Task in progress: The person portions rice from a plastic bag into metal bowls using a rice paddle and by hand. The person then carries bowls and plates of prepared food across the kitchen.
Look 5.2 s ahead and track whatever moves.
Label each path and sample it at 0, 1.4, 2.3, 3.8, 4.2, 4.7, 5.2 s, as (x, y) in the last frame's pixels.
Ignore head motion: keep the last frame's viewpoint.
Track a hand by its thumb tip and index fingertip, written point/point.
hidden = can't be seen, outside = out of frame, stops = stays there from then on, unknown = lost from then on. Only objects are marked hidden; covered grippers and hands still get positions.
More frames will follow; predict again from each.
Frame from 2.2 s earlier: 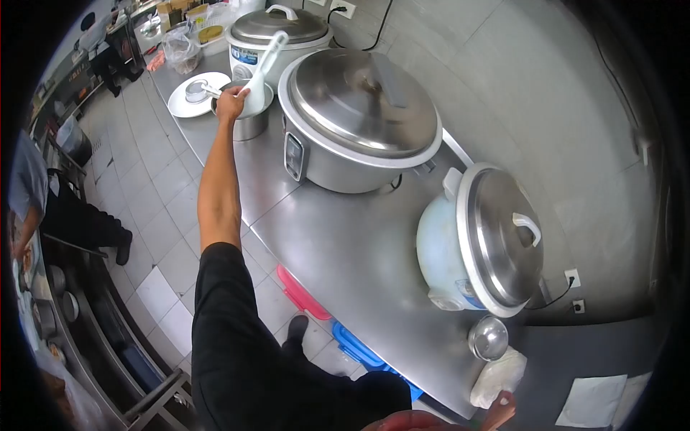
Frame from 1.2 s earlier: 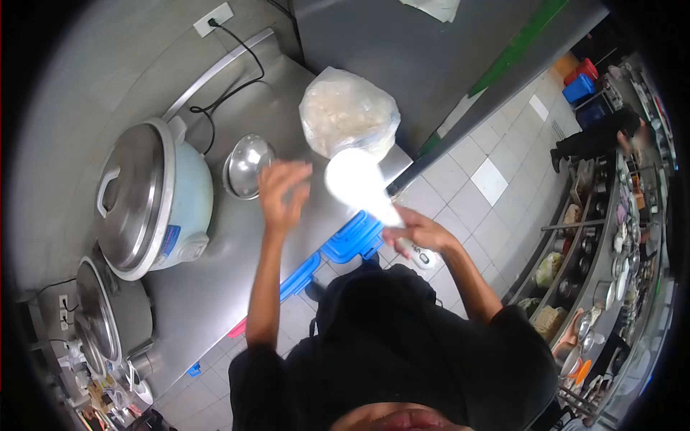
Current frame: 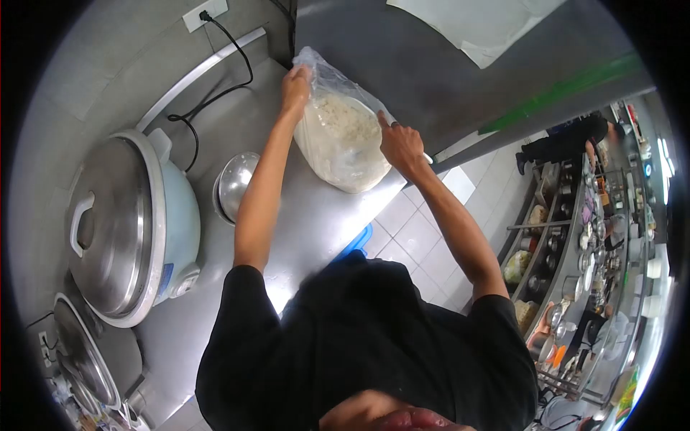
white plastic rice paddle: (397, 136) (378, 139) (357, 176) (375, 191) (363, 183) (367, 187) (353, 217)
clear plastic bag of rice: (341, 131) (341, 142) (336, 139) (339, 137) (334, 145) (341, 142) (340, 151)
left hand: (304, 63)/(311, 66) (288, 115)/(294, 111) (298, 132)/(285, 126) (384, 141)/(385, 133) (296, 134)/(288, 120) (330, 151)/(323, 133) (319, 223)/(306, 207)
right hand: (391, 133)/(385, 111) (383, 143)/(383, 132) (346, 164)/(347, 164) (350, 169)/(352, 174) (350, 170)/(352, 175) (351, 174)/(350, 168) (367, 224)/(359, 206)

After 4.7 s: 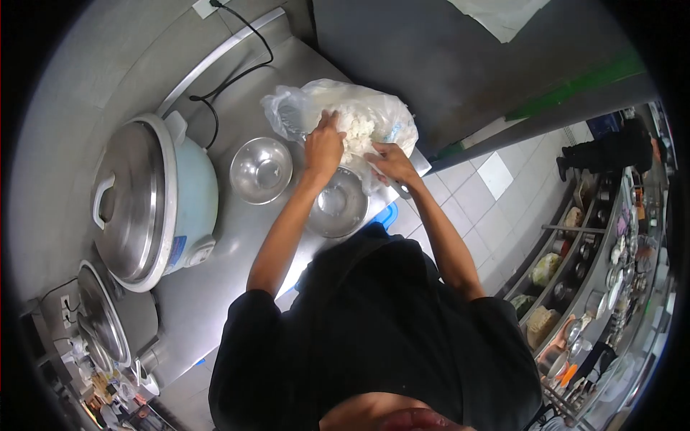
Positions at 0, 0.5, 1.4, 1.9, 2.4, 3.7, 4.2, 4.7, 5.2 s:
white plastic rice paddle: (383, 169) (363, 201) (401, 141) (383, 155) (363, 148) (371, 198) (369, 187) (371, 189) (414, 141)
clear plastic bag of rice: (356, 121) (350, 131) (347, 127) (355, 125) (346, 121) (342, 130) stops
round steel bowl: (335, 203) (335, 203) (335, 203) (335, 203) (335, 203) (335, 203) (335, 203) (319, 207) (318, 208)
left hand: (344, 130)/(336, 111) (325, 204)/(314, 188) (341, 147)/(317, 156) (337, 134)/(338, 146) (307, 122)/(293, 124) (330, 178)/(320, 158) (300, 208)/(290, 195) (290, 217)/(285, 204) (328, 142)/(320, 157)
right hand: (365, 155)/(367, 148) (376, 209)/(371, 189) (410, 143)/(409, 136) (386, 157)/(392, 155) (358, 147)/(360, 139) (369, 198)/(373, 185) (388, 198)/(378, 177) (385, 192)/(367, 169) (409, 132)/(409, 129)

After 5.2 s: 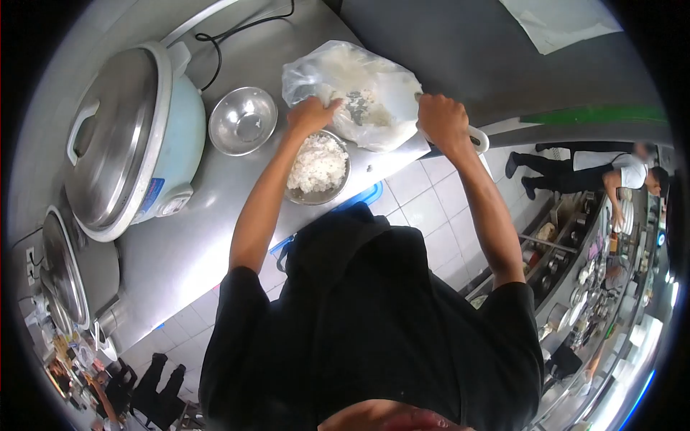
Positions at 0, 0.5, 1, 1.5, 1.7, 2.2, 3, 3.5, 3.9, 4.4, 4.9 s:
white plastic rice paddle: (429, 119) (400, 122) (411, 119) (359, 98) (360, 108) (380, 106) (364, 162) (378, 158) (346, 165) (410, 117) (367, 93)
clear plastic bag of rice: (358, 95) (390, 87) (365, 90) (355, 92) (360, 96) (369, 92) (369, 92) (369, 92) (369, 92) (369, 92) (367, 98)
left hand: (338, 103)/(325, 117) (361, 75)/(374, 48) (326, 42)/(328, 36) (334, 72)/(336, 58) (329, 66)/(322, 61) (324, 44)/(321, 43) (337, 151)/(335, 129) (320, 169)/(313, 150) (278, 173)/(280, 161) (292, 144)/(291, 138) (327, 57)/(329, 55)
right hand: (427, 109)/(426, 106) (404, 120)/(403, 111) (396, 122)/(392, 119) (351, 113)/(353, 109) (350, 113)/(354, 117) (385, 107)/(387, 110) (364, 162)/(365, 152) (388, 158)/(392, 151) (356, 170)/(359, 154) (421, 128)/(425, 115) (376, 88)/(380, 85)

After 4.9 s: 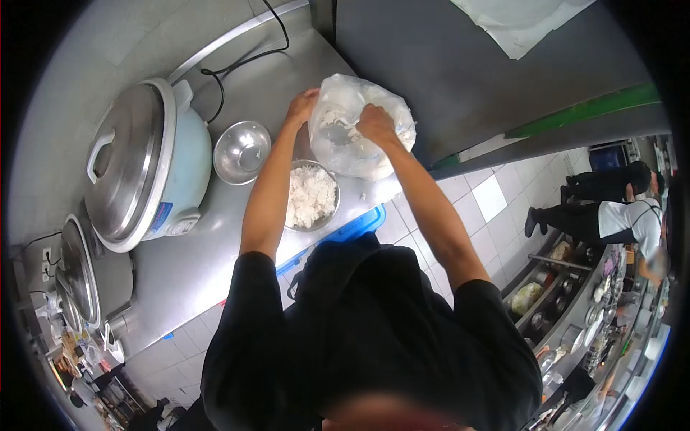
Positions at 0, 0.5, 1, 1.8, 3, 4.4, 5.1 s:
white plastic rice paddle: (356, 123) (350, 150) (385, 155) (319, 195) (477, 316) (442, 369) (448, 364)
round steel bowl: (308, 196) (308, 196) (308, 196) (308, 196) (452, 261) (539, 407) (539, 405)
left hand: (318, 89)/(321, 87) (316, 102)/(317, 97) (325, 106)/(321, 98) (260, 206)/(255, 200) (445, 268)/(445, 258) (542, 399)/(540, 399) (546, 397)/(544, 395)
right hand: (364, 117)/(369, 113) (345, 142)/(349, 144) (388, 156)/(386, 154) (345, 213)/(320, 189) (473, 324)/(481, 313) (447, 362)/(441, 361) (452, 361)/(446, 360)

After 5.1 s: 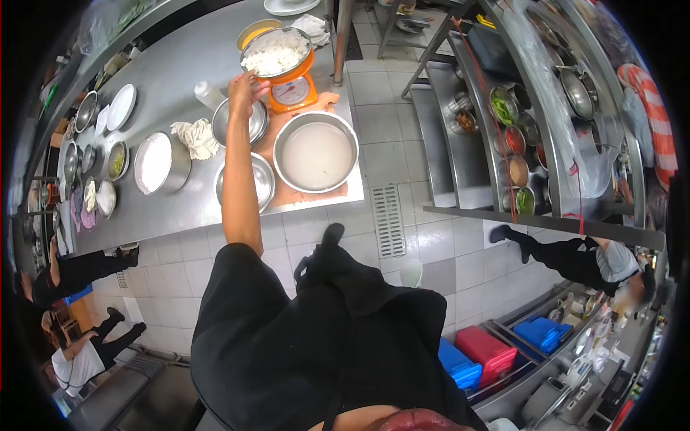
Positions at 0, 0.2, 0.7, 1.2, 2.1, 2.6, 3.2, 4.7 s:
white plastic rice paddle: (411, 275) (411, 280) (438, 335) outside outside outside outside outside
round steel bowl: (276, 54) (274, 53) (446, 189) (488, 399) outside outside outside (475, 426)
left hand: (252, 66)/(254, 69) (253, 69)/(256, 72) (415, 185)/(415, 176) (496, 390)/(497, 387) outside outside (480, 428)/(482, 426) outside
right hand: (409, 286)/(411, 282) (409, 289)/(411, 285) (434, 337)/(435, 335) outside outside outside outside outside

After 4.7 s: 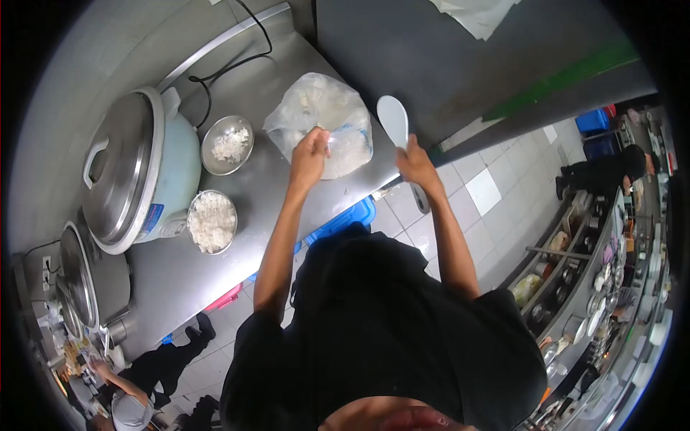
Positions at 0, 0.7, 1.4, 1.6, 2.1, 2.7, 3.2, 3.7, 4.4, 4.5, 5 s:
white plastic rice paddle: (401, 144) (324, 133) (330, 154) (325, 159) (338, 184) (345, 174) (303, 142) (244, 115) (319, 151) (319, 155) (324, 177)
clear plastic bag of rice: (321, 125) (288, 144) (302, 145) (304, 145) (300, 141) (293, 153) (293, 153) (293, 153) (293, 143) (293, 143) (298, 145)
left hand: (322, 134)/(322, 137) (315, 214)/(308, 199) (295, 170)/(275, 167) (310, 165)/(285, 162) (303, 165)/(271, 165) (263, 155)/(251, 141) (266, 135)/(233, 116) (225, 158)/(222, 162) (258, 159)/(265, 144) (259, 162)/(264, 145) (264, 162)/(271, 154)
right hand: (399, 151)/(407, 142) (322, 138)/(317, 133) (342, 162)/(328, 136) (330, 168)/(322, 144) (323, 181)/(309, 159) (332, 168)/(323, 148) (287, 141)/(277, 122) (257, 122)/(237, 97) (327, 153)/(322, 134) (319, 166)/(317, 151) (316, 173)/(307, 164)

